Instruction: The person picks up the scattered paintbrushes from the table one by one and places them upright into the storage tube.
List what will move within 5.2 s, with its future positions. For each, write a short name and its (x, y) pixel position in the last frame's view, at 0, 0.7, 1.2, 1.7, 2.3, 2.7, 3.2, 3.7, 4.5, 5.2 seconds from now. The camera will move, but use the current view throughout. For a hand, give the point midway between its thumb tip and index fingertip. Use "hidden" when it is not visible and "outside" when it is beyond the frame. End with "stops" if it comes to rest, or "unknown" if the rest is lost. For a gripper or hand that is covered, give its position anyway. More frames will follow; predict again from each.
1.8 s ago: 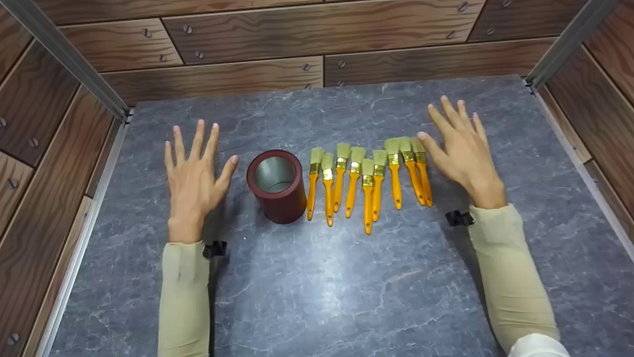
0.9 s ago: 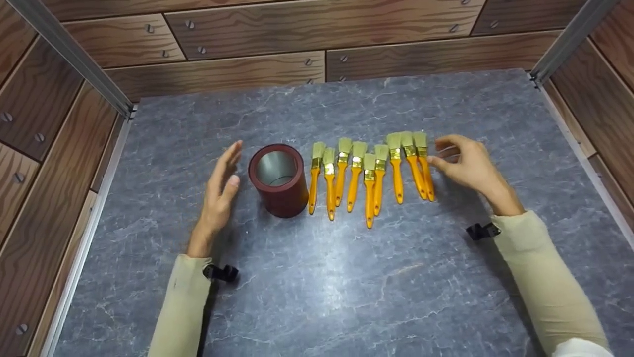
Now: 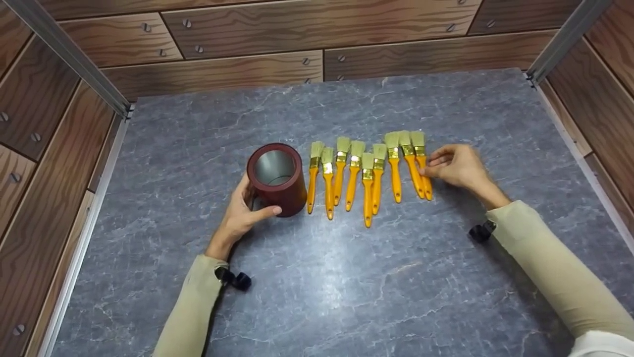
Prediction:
orange-handled paintbrush: (423, 166) (425, 162) (425, 136) (393, 124) (349, 116) (323, 116) (296, 121) (272, 135) (274, 167) (274, 167)
right hand: (430, 171) (431, 172) (428, 151) (397, 143) (355, 137) (330, 139) (304, 143) (283, 152) (292, 154) (339, 146)

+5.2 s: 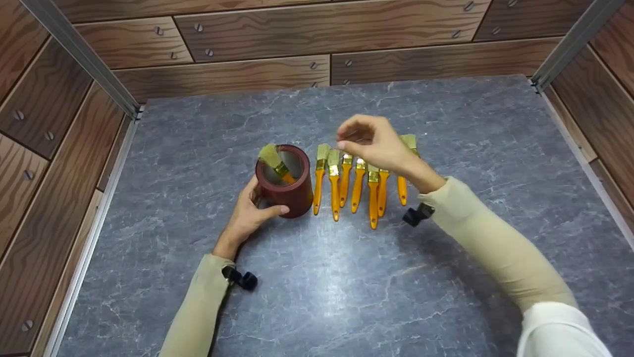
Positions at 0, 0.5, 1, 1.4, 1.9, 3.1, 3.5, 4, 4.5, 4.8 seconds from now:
orange-handled paintbrush: (412, 149) (412, 149) (412, 149) (412, 149) (416, 167) (424, 146) (407, 134) (374, 120) (326, 127) (300, 130)
right hand: (346, 148) (382, 154) (408, 166) (420, 171) (423, 176) (432, 158) (413, 151) (381, 142) (336, 148) (312, 151)

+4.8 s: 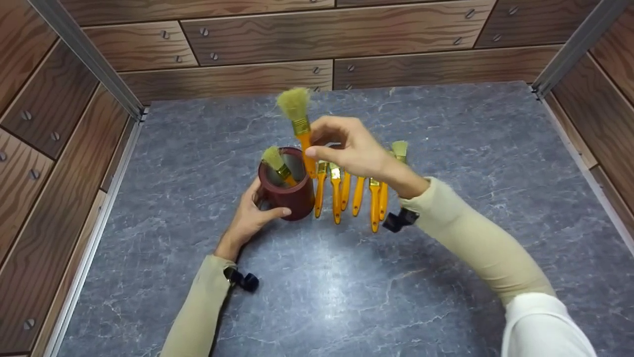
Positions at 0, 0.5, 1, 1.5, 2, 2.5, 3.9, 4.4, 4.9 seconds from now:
orange-handled paintbrush: (303, 133) (278, 139) (275, 171) stops
orange-handled paintbrush: (400, 160) (400, 160) (400, 160) (400, 160) (400, 160) (400, 160) (403, 173) (403, 172) (399, 152)
right hand: (314, 154) (291, 157) (287, 162) (303, 159) (346, 156) (378, 162) (408, 184) (409, 184) (403, 169)

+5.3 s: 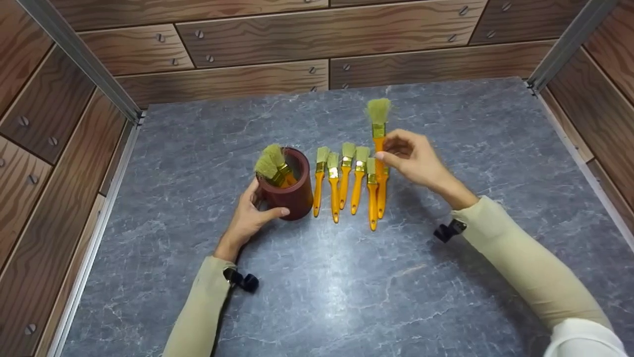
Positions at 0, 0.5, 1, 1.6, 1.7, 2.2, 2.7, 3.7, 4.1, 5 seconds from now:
orange-handled paintbrush: (379, 140) (346, 134) (320, 121) (295, 117) (292, 119) (291, 147) (282, 167) stops
right hand: (385, 159) (355, 154) (329, 144) (305, 141) (303, 141) (300, 143) (312, 144) (370, 171) (383, 182) (394, 196)

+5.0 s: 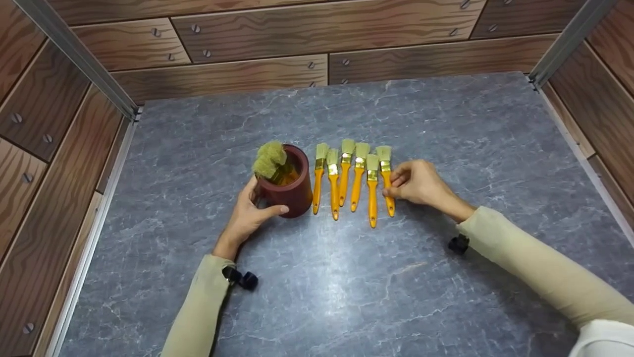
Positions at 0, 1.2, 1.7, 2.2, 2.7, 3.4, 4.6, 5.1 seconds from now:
orange-handled paintbrush: (387, 180) (384, 154) (369, 130) (339, 125) (301, 125) (273, 140) (275, 177) (275, 177)
right hand: (394, 193) (395, 173) (376, 157) (346, 152) (312, 151) (285, 162) (314, 164) (345, 173)

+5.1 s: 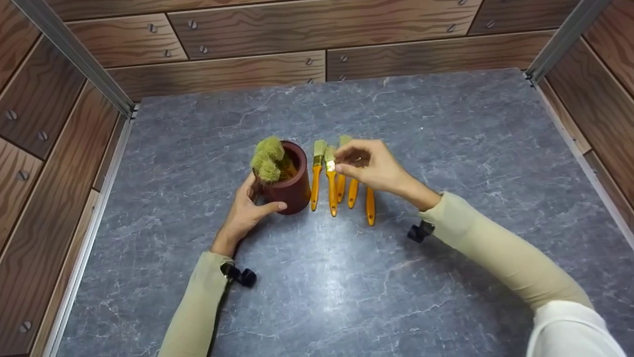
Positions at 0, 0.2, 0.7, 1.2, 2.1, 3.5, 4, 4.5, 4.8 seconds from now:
orange-handled paintbrush: (371, 194) (371, 194) (371, 194) (370, 188) (370, 188) (367, 157) (341, 133) (310, 125) (291, 124)
right hand: (343, 170) (351, 174) (368, 189) (377, 198) (378, 198) (375, 174) (350, 157) (319, 148) (301, 145)

